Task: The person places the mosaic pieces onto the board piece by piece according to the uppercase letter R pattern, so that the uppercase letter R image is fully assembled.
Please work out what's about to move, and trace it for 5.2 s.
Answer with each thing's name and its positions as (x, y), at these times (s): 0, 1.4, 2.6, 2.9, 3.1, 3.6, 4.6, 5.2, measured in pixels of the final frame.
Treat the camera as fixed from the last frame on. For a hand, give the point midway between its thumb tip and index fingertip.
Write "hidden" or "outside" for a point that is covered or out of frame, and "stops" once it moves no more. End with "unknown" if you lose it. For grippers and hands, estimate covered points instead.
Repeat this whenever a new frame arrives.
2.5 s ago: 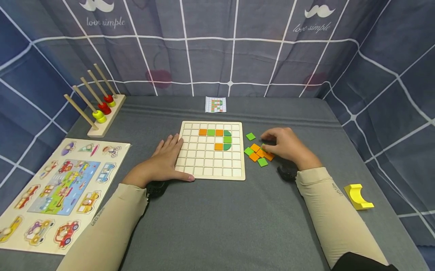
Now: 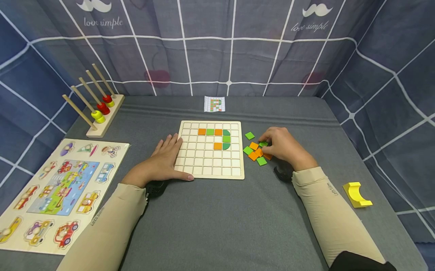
green square mosaic tile: (263, 144) (230, 141) (209, 145) stops
right hand: (262, 145) (227, 142) (206, 146) (206, 145) (207, 145) (212, 144) (260, 140) (269, 145)

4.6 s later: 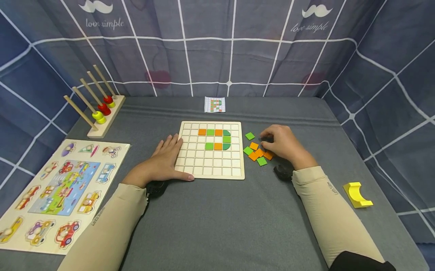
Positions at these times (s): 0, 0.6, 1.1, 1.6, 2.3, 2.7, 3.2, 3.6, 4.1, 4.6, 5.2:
green square mosaic tile: hidden hidden (276, 148) (276, 146) (266, 142) (253, 141) (235, 140) (222, 139) (211, 140) (203, 138) (201, 138)
right hand: (260, 140) (269, 146) (271, 148) (271, 146) (261, 142) (247, 140) (229, 141) (215, 141) (205, 142) (197, 138) (194, 138)

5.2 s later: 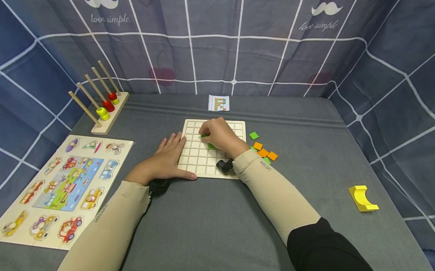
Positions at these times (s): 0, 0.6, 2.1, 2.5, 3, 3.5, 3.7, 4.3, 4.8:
right hand: (198, 137) (205, 136) (258, 136) (259, 140) (257, 145) stops

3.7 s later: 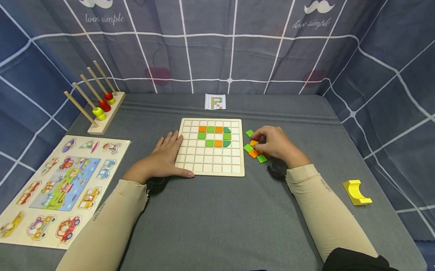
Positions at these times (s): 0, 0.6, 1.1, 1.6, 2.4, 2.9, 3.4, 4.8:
orange square mosaic tile: (254, 143) (254, 142) (254, 142) (254, 141) (252, 140) (244, 139) (235, 139) (201, 142)
right hand: (253, 143) (254, 142) (254, 141) (254, 141) (252, 138) (244, 137) (233, 138) (198, 143)

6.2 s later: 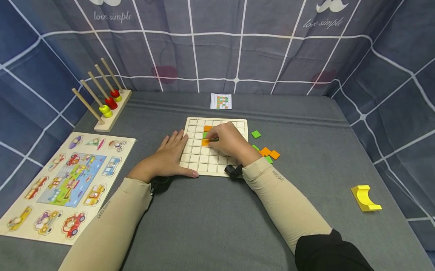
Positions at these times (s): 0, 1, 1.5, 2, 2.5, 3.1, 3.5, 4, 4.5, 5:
right hand: (205, 143) (231, 134) (249, 132) (254, 132) (253, 135) (252, 137) (252, 137) (253, 136) (252, 136) (247, 136)

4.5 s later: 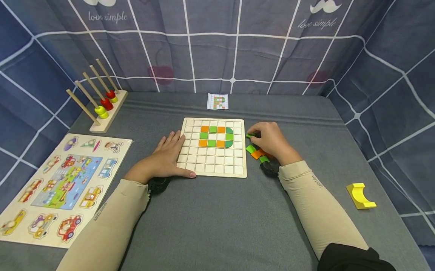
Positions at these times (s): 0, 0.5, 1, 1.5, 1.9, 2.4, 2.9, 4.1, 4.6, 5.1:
green square mosaic tile: (250, 135) (246, 136) (239, 138) (230, 139) (216, 141) (203, 149) stops
right hand: (249, 136) (244, 135) (236, 138) (226, 138) (212, 142) (200, 150) (198, 153) (221, 144) (243, 141) (253, 144)

